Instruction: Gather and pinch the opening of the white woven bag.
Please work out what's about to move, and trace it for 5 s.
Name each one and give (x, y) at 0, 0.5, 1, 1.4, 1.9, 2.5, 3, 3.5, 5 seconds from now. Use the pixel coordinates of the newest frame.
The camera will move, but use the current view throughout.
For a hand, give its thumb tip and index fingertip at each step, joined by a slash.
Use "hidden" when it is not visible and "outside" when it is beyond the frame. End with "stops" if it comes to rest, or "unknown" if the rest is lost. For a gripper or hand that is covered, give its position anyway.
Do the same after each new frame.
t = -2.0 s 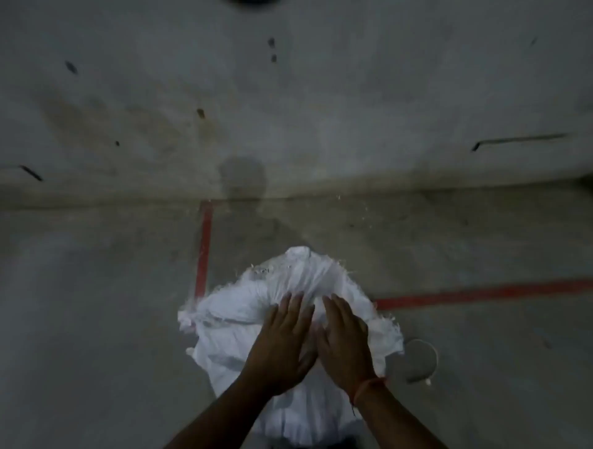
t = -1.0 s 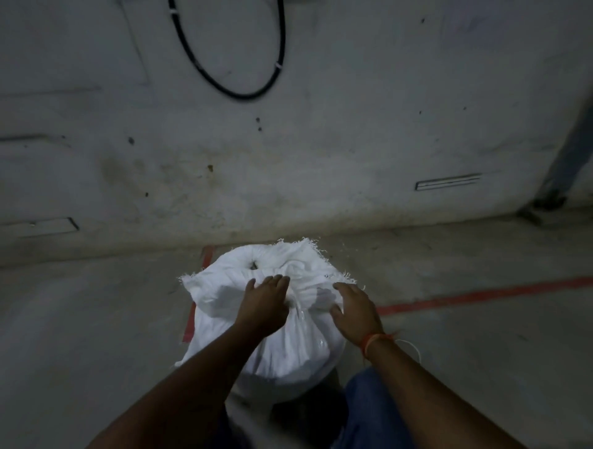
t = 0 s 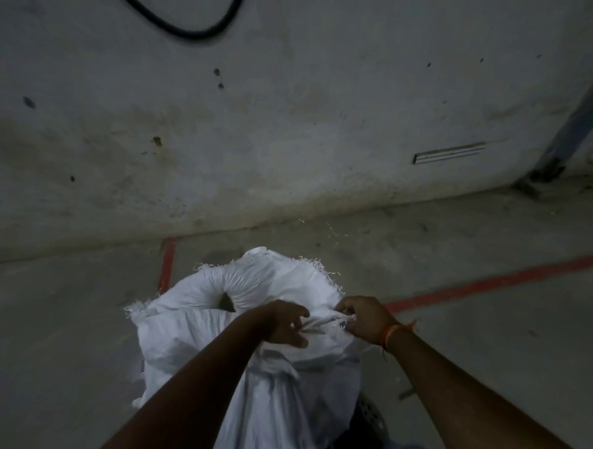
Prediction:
white woven bag: (255, 347) (263, 379) (261, 410) (272, 445) (276, 430) (264, 419) (257, 391) (251, 399) (233, 363)
left hand: (306, 341)/(307, 313) (327, 315)/(314, 279) (302, 266)/(309, 255) (344, 243)/(352, 209) (329, 228)/(303, 218) (276, 310)/(273, 249) (247, 248)/(229, 223) (254, 232)/(258, 226) (234, 252)/(241, 245)
right hand: (347, 327)/(338, 314) (376, 262)/(368, 262) (438, 209)/(423, 226) (444, 185)/(466, 211) (364, 282)/(383, 194) (390, 247)/(374, 237) (397, 221)/(385, 206) (272, 249)/(272, 217) (250, 274)/(242, 253)

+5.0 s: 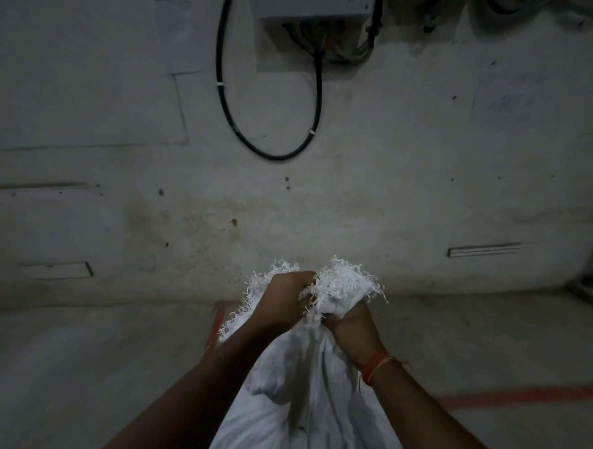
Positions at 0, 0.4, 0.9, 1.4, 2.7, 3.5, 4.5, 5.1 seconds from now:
white woven bag: (304, 370) (299, 378) (298, 372) (292, 371) (294, 370) (296, 349) (292, 345) (288, 352)
left hand: (310, 297)/(314, 293) (297, 326)/(295, 281) (286, 296)/(288, 295) (288, 295)/(287, 298) (289, 314)/(271, 271) (268, 251)/(274, 264) (289, 256)/(299, 257) (312, 327)/(299, 303)
right hand: (319, 312)/(318, 295) (331, 317)/(336, 293) (345, 321)/(343, 303) (299, 312)/(305, 286) (319, 309)/(324, 292) (321, 293)/(325, 276) (287, 278)/(286, 267) (292, 280)/(288, 273)

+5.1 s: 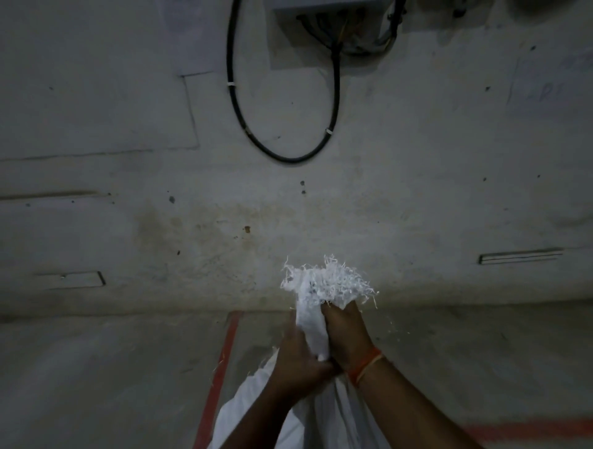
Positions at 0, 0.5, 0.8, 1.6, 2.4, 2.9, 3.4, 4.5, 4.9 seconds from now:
white woven bag: (315, 393) (317, 388) (322, 390) (330, 407) (313, 426) (316, 436) (313, 435) (317, 443) (315, 442)
left hand: (343, 363)/(325, 329) (336, 320)/(326, 301) (337, 317)/(334, 314) (344, 353)/(322, 324) (333, 380)/(329, 381) (328, 376)/(322, 376) (329, 372)/(323, 369) (345, 399)/(310, 379) (332, 395)/(317, 393)
right hand: (317, 304)/(312, 295) (315, 339)/(334, 289) (317, 384)/(342, 323) (332, 340)/(327, 336) (304, 364)/(312, 345) outside/(320, 374) (313, 407)/(320, 390) (306, 380)/(326, 376) (302, 392)/(320, 380)

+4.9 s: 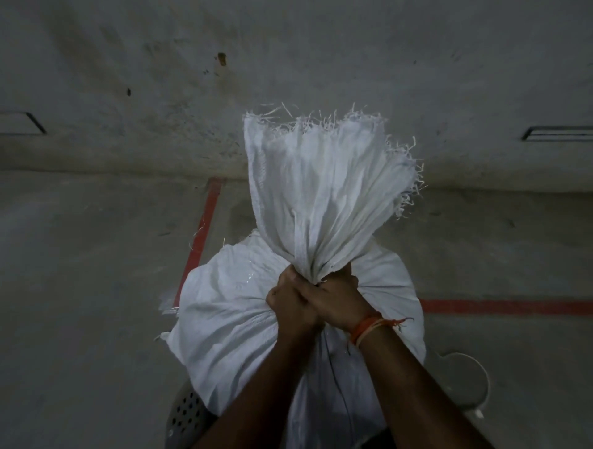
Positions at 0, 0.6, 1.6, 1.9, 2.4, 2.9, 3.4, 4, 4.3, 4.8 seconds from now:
white woven bag: (298, 315) (298, 316) (297, 309) (294, 310) (293, 296) (282, 294) stops
white zip tie: (486, 375) (486, 375) (486, 375) (486, 375) (486, 375) (486, 375) (486, 375) (486, 375) (493, 380) (501, 377)
left hand: (326, 276)/(306, 271) (314, 268)/(305, 270) (308, 252)/(298, 256) (313, 260)/(298, 254) (351, 277)/(299, 231) (556, 317)/(513, 230) (521, 338)/(508, 292) (472, 381)/(458, 358) (456, 392)/(443, 371) (457, 384)/(447, 366)
right hand: (286, 273)/(311, 257) (298, 261)/(306, 241) (316, 294)/(323, 269) (318, 299)/(325, 273) (346, 299)/(347, 269) (569, 312)/outside (564, 341)/(588, 309) (491, 408)/(499, 395) (464, 411)/(469, 407) (467, 403)/(461, 407)

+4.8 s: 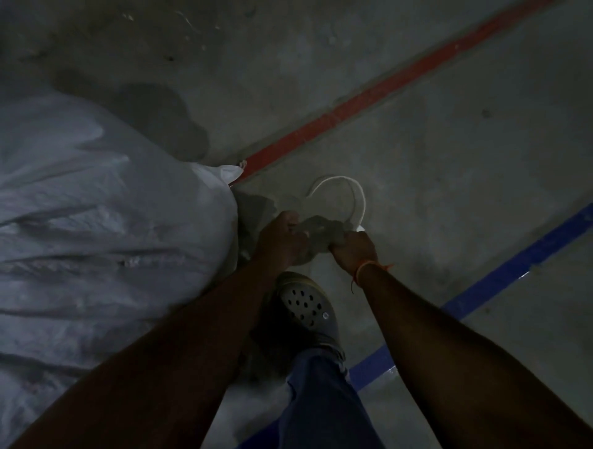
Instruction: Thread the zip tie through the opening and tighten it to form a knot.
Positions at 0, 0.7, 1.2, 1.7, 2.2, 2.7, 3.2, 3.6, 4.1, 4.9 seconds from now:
white woven bag: (102, 231) (102, 231) (102, 231) (100, 261) (95, 257) (50, 254) (32, 271) outside outside outside
white zip tie: (360, 189) outside hidden outside outside outside outside outside outside outside
left hand: (307, 230)/(297, 215) outside/(29, 42) unknown
right hand: (329, 239)/(332, 241) outside unknown

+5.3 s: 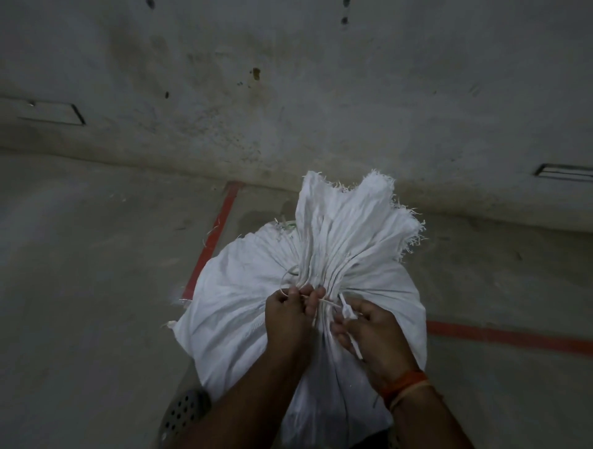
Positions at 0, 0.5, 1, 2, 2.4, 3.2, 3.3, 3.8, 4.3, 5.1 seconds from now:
white zip tie: (330, 303) (331, 301) (331, 298) (330, 299) (333, 297) (331, 300) (330, 299) (329, 298) (315, 289) (320, 285)
left hand: (294, 288)/(312, 292) (295, 286)/(305, 288) (325, 292)/(317, 289) (324, 300)/(321, 295) (327, 297)/(323, 291) (332, 298)/(333, 297) (331, 296)/(331, 299) (335, 302)/(328, 307) (305, 287)/(308, 291) (307, 282)/(308, 287)
right hand: (340, 322)/(329, 307) (336, 317)/(325, 303) (336, 312)/(327, 295) (336, 301)/(325, 299) (337, 302)/(330, 301) (341, 302)/(335, 297) (343, 304)/(340, 306) (340, 301)/(341, 304) (366, 335)/(360, 339) (323, 314)/(331, 316)

